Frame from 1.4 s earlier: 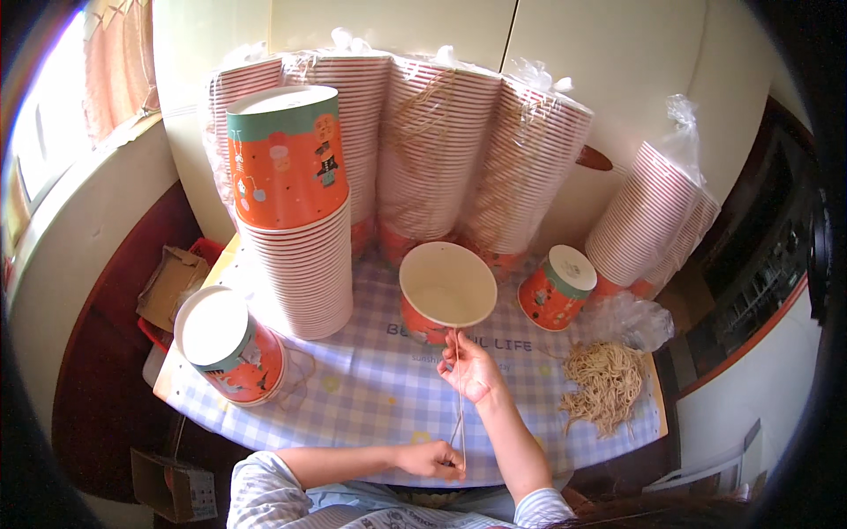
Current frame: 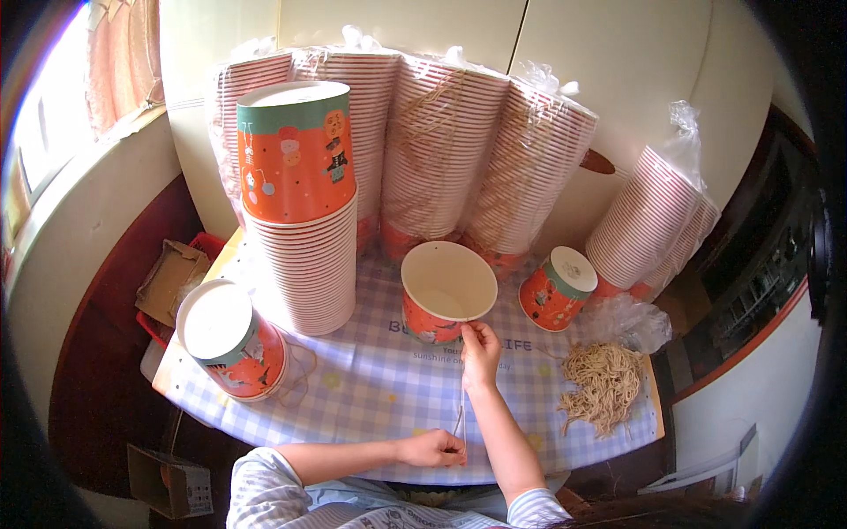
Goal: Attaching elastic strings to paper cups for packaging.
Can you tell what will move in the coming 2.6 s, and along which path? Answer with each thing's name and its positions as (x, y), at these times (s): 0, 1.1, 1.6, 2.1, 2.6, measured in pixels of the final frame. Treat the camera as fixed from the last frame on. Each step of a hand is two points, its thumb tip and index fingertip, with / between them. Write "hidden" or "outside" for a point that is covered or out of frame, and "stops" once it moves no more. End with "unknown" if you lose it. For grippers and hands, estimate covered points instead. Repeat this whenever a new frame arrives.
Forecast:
open orange paper cup: (449, 292) (452, 303) (493, 346) stops
beige elastic string: (463, 394) (498, 393) (531, 392) (499, 398) (470, 330)
left hand: (463, 460)/(461, 464) (435, 416)/(439, 427) (433, 414)/(440, 417) (415, 362)/(419, 356) (426, 295)/(429, 291)
right hand: (464, 325)/(464, 327) (538, 388)/(544, 367) (600, 392)/(609, 362) (576, 413)/(592, 368) (479, 360)/(522, 313)

